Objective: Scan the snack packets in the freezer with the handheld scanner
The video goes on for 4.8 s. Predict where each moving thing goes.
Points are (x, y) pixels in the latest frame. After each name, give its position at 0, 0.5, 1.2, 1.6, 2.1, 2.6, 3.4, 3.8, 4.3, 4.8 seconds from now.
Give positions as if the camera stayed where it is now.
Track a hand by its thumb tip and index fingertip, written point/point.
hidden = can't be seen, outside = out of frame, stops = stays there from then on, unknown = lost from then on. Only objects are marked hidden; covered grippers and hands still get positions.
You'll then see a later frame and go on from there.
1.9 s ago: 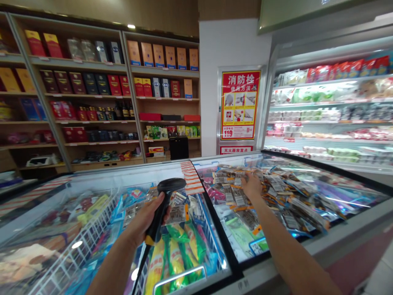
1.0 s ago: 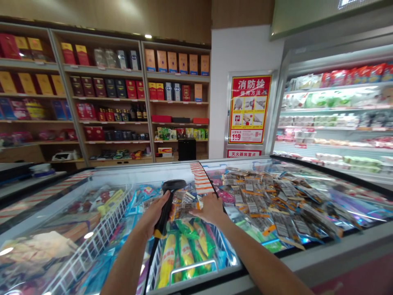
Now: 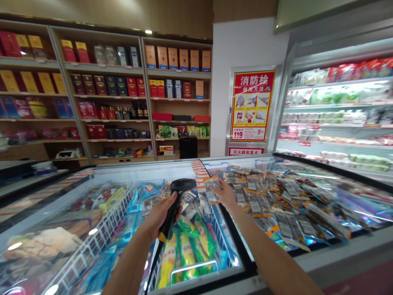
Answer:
black and yellow handheld barcode scanner: (175, 205) (178, 206) (179, 205) (177, 204) (179, 205) (180, 205) (182, 206) (167, 205) (160, 206) (171, 209)
clear snack packet with orange edge: (210, 197) (217, 185) (218, 186) (217, 187) (219, 186) (232, 184) (254, 181) hidden hidden hidden
left hand: (178, 193)/(181, 204) (182, 195)/(186, 203) (182, 196)/(187, 204) (180, 194)/(185, 203) (181, 195)/(186, 204) (182, 195)/(186, 204) (185, 196)/(188, 205) (169, 192)/(173, 201) (156, 192)/(170, 199) (169, 194)/(178, 207)

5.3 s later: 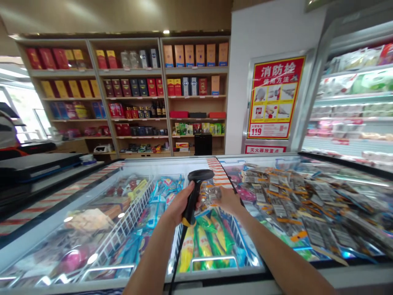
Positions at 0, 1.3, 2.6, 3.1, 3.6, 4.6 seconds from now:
black and yellow handheld barcode scanner: (194, 193) (204, 200) (203, 200) (202, 198) (200, 198) (198, 197)
clear snack packet with orange edge: (211, 197) (236, 182) (233, 182) (235, 184) (255, 173) (288, 185)
left hand: (194, 181)/(199, 192) (207, 189)/(211, 197) (207, 190)/(210, 199) (206, 189)/(208, 199) (204, 187)/(206, 198) (202, 188)/(205, 199)
right hand: (215, 200)/(217, 190) (238, 179)/(236, 177) (236, 181)/(234, 177) (237, 180)/(236, 178) (260, 172)/(257, 170) (297, 183)/(295, 180)

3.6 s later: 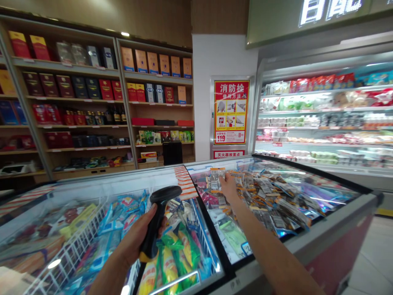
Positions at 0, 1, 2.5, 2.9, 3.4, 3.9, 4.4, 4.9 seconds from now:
black and yellow handheld barcode scanner: (157, 218) (156, 217) (135, 226) (137, 226) (144, 225) (156, 211) (153, 218) (157, 218)
clear snack packet with orange edge: (217, 179) (244, 186) hidden hidden hidden hidden hidden hidden
clear snack packet with blue edge: hidden hidden (171, 213) (184, 208) (197, 188) (199, 188) (203, 186) (203, 187)
left hand: (161, 205)/(164, 216) (159, 206)/(164, 217) (138, 211)/(144, 219) (143, 211)/(146, 221) (147, 212)/(153, 223) (158, 198)/(164, 208) (157, 206)/(161, 218) (160, 209)/(163, 220)
right hand: (220, 177)/(218, 176) (249, 183)/(248, 181) (169, 220)/(177, 213) (187, 210)/(191, 203) (198, 192)/(197, 187) (200, 190)/(201, 185) (204, 188)/(206, 185) (204, 189)/(205, 185)

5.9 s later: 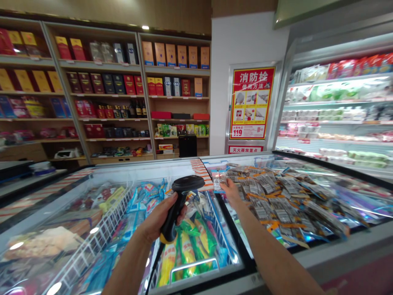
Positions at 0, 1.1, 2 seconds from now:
black and yellow handheld barcode scanner: (178, 203) (172, 202) (163, 205)
clear snack packet with blue edge: (219, 182) (227, 175) hidden
left hand: (179, 193)/(187, 201) (175, 191)/(179, 200) (162, 193)/(172, 202)
right hand: (220, 184)/(220, 180) (232, 175)/(234, 165) unknown

